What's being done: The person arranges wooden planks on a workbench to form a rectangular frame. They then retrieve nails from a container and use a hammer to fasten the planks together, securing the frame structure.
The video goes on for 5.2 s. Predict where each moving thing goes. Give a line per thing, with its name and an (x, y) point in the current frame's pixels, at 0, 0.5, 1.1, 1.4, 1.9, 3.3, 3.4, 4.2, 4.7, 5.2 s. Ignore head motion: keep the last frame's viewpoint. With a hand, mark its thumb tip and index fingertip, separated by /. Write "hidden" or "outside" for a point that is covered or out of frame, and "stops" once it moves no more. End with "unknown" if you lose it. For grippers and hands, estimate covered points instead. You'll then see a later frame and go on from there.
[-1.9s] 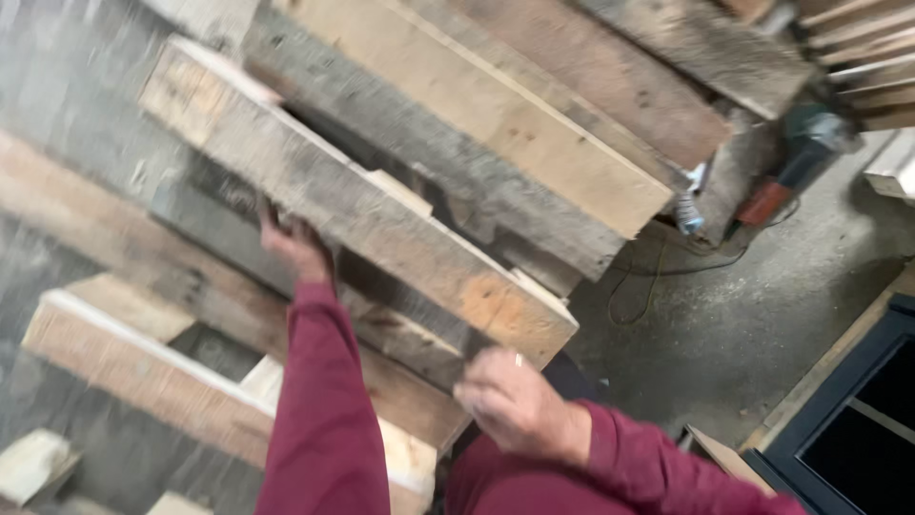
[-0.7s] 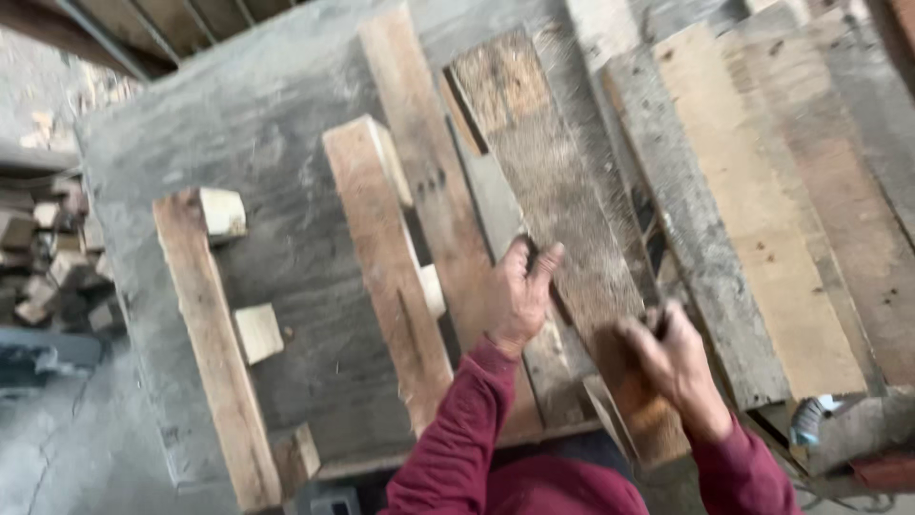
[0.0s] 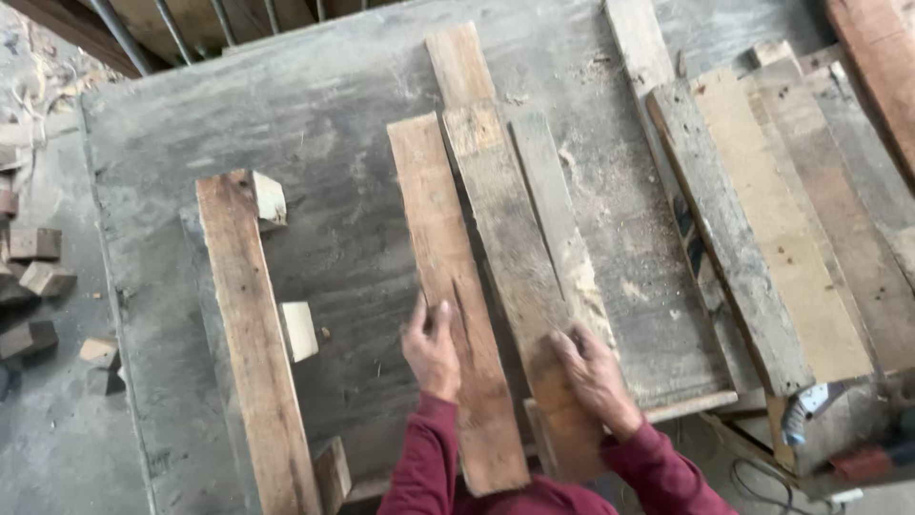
grey weathered plank with blocks and orange stain: (522, 286) (441, 255) (438, 269) (449, 282) (471, 290) (552, 272) stops
reddish rough-sawn plank with blocks: (455, 300) (392, 279) (388, 286) (391, 290) (389, 290) (661, 243) (663, 235) (631, 208) (643, 239) (640, 217)
left hand: (446, 295)/(420, 281) (424, 313)/(361, 294) (430, 302)/(351, 291) (421, 307)/(359, 298) (412, 302)/(380, 294) (702, 264)/(655, 235) (706, 253)/(657, 227) (690, 223)/(636, 201) (705, 249)/(660, 229) (698, 249)/(646, 227)
right hand: (555, 327)/(558, 328) (475, 319)/(478, 305) (471, 320)/(476, 312) (484, 325)/(485, 321) (508, 335)/(514, 326) (741, 319)/(733, 304) (750, 308)/(741, 294) (736, 277)/(725, 269) (769, 303)/(746, 294) (791, 341)/(766, 330)

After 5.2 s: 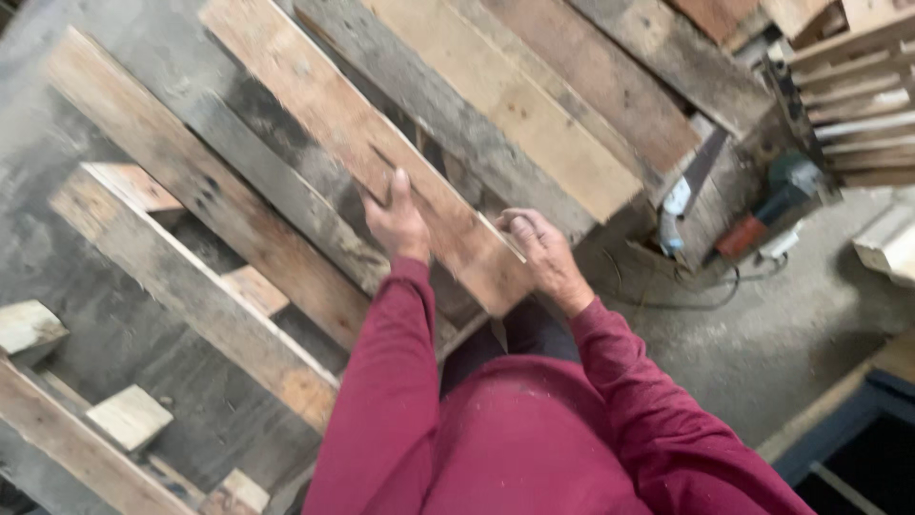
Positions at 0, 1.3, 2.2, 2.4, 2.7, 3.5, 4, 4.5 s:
reddish rough-sawn plank with blocks: (372, 150) (358, 176) stops
long reddish-orange plank with dark streak: (711, 14) (711, 14) outside outside outside (429, 30) outside outside
left hand: (401, 174)/(362, 168) (643, 145)/(630, 127) outside outside outside (478, 101)/(475, 97) (601, 83)/(577, 58) (585, 80)/(569, 80)
right hand: (517, 223)/(503, 218) (633, 183)/(628, 172) outside outside (612, 12)/outside (603, 55)/(611, 13) (720, 16)/outside (660, 75)/(671, 51)

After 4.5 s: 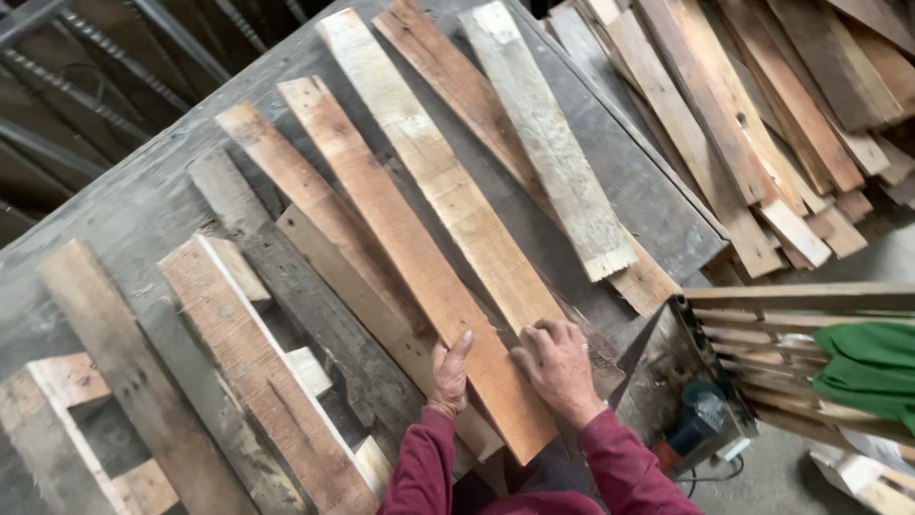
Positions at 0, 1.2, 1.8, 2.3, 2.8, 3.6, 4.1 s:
long reddish-orange plank with dark streak: (415, 265) (395, 295) (370, 271) (380, 266) stops
long pale yellow plank: (443, 186) (407, 277) (425, 249) (412, 254) (394, 276) (353, 295) (334, 345)
pinkish plank with dark knot: (508, 150) (508, 150) (508, 150) (511, 154) (520, 194) (406, 288) (366, 314)
short whitish-grey plank: (546, 140) (546, 140) (546, 140) (546, 140) (554, 160) stops
left hand: (466, 334)/(464, 322) (418, 343)/(447, 319) (459, 357)/(403, 329) (465, 352)/(467, 337) (429, 384)/(444, 356) (399, 403)/(445, 373) (348, 433)/(414, 390)
right hand: (514, 352)/(526, 332) (465, 431)/(482, 367) (504, 418)/(505, 366) (604, 297)/(645, 251) (588, 298)/(598, 261) (475, 444)/(478, 390) (429, 472)/(459, 395)

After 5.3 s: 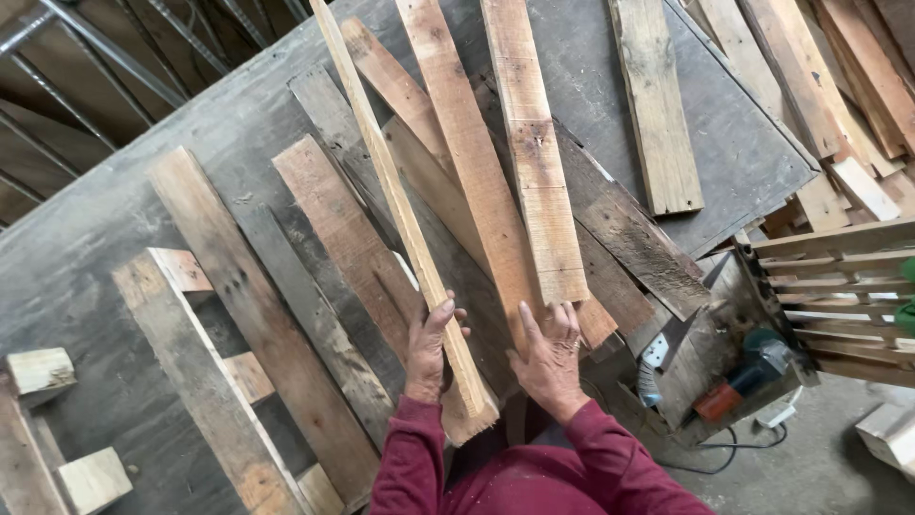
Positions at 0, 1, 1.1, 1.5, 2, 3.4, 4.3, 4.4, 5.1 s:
long reddish-orange plank with dark streak: (472, 164) (489, 170) (488, 158) (479, 180) (387, 186) hidden outside outside (183, 459)
long pale yellow plank: (400, 215) (429, 198) (431, 194) (439, 202) (356, 221) (111, 390) outside outside (181, 474)
left hand: (447, 305)/(444, 289) (510, 287)/(457, 260) (527, 279)/(456, 259) (459, 266)/(458, 270) (422, 310)/(426, 290) (260, 471)/(237, 425) outside outside (183, 475)/(147, 450)
right hand: (509, 354)/(522, 302) (537, 323)/(537, 297) (545, 316)/(534, 302) (512, 344)/(528, 299) (522, 404)/(531, 336) (325, 421)/(275, 400) outside/(262, 481) outside/(221, 510) (273, 443)/(277, 415)

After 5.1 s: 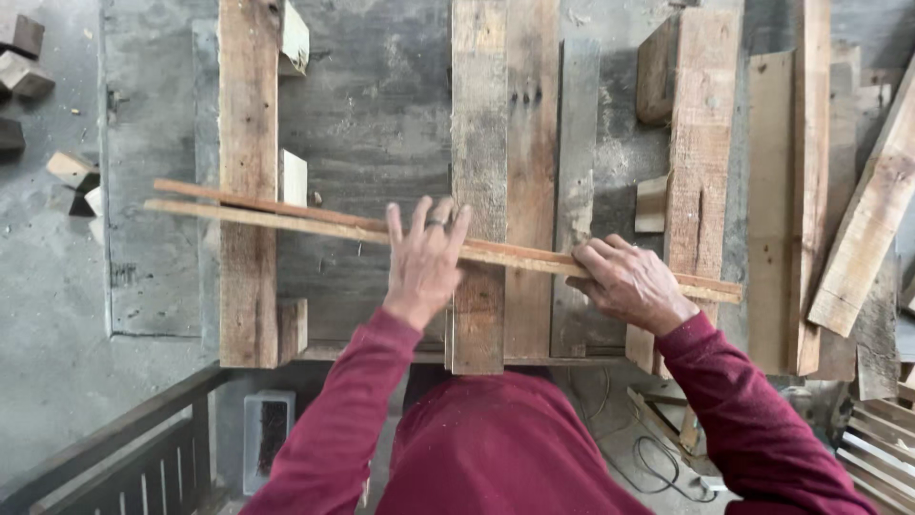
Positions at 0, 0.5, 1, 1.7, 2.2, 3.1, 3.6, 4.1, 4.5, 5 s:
long reddish-orange plank with dark streak: (465, 240) (474, 252) (400, 226) (223, 195) (211, 177) (434, 164) (480, 196) stops
long pale yellow plank: (460, 253) (481, 255) (417, 236) (279, 221) (277, 213) (425, 214) (453, 310) (455, 318) (476, 323) (483, 318)
left hand: (462, 256)/(462, 213) (448, 235)/(455, 228) (226, 232)/(170, 221) (195, 193)/(166, 176) (182, 187)/(174, 175) (416, 236)/(429, 167) (463, 341)/(449, 268) (439, 327)/(430, 275) (453, 385)/(451, 317) (499, 320)/(479, 253)
right hand: (568, 283)/(581, 261) (498, 277)/(497, 238) (470, 259)/(474, 230) (301, 238)/(298, 196) (276, 221)/(285, 187) (453, 244)/(455, 180) (477, 345)/(493, 284) (527, 319)/(543, 295) (535, 356)/(547, 332) (549, 308)/(552, 291)

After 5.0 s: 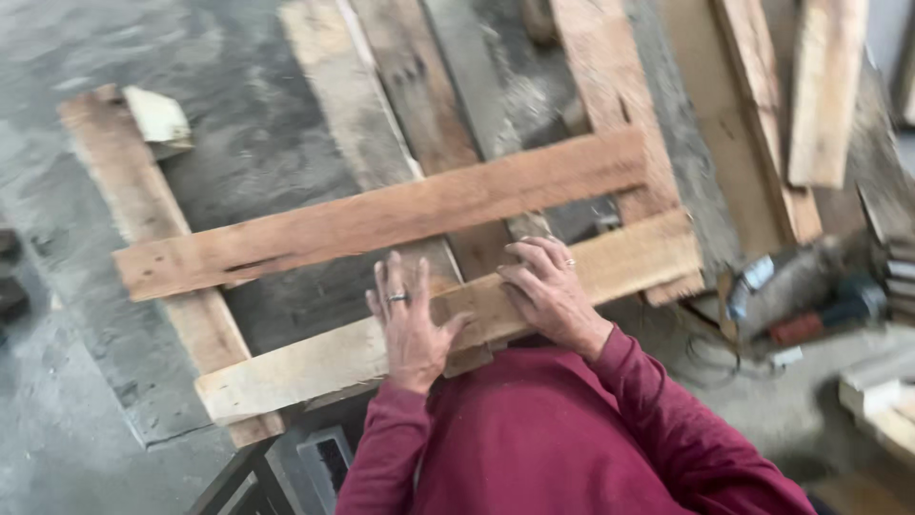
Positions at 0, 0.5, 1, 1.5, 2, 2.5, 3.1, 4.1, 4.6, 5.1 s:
reddish rough-sawn plank with blocks: (622, 107) (622, 107) (622, 107) (622, 107) (622, 107) (622, 107) (622, 107) (606, 126) (583, 110) (578, 116)
long reddish-orange plank with dark streak: (389, 215) (388, 201) (382, 54) (279, 10) stops
long pale yellow plank: (457, 318) (452, 326) (452, 326) (452, 326) (444, 325) (441, 320) (462, 355) (478, 353) (529, 331) (528, 331)
left hand: (467, 319)/(419, 265) (456, 249)/(440, 232) (453, 242)/(445, 236) (451, 245)/(444, 234) (457, 244)/(456, 232) (469, 367)/(420, 307) (470, 385)/(440, 339) (642, 341)/(656, 276) (690, 304)/(703, 246) (691, 293)/(698, 245)
right hand: (508, 292)/(502, 275) (453, 217)/(431, 179) (418, 68)/(375, 8) (439, 166)/(420, 138) (466, 309)/(457, 263) (464, 328)/(461, 293) (475, 357)/(470, 328) (682, 306)/(717, 287) (688, 304)/(687, 271) (694, 297)/(687, 274)

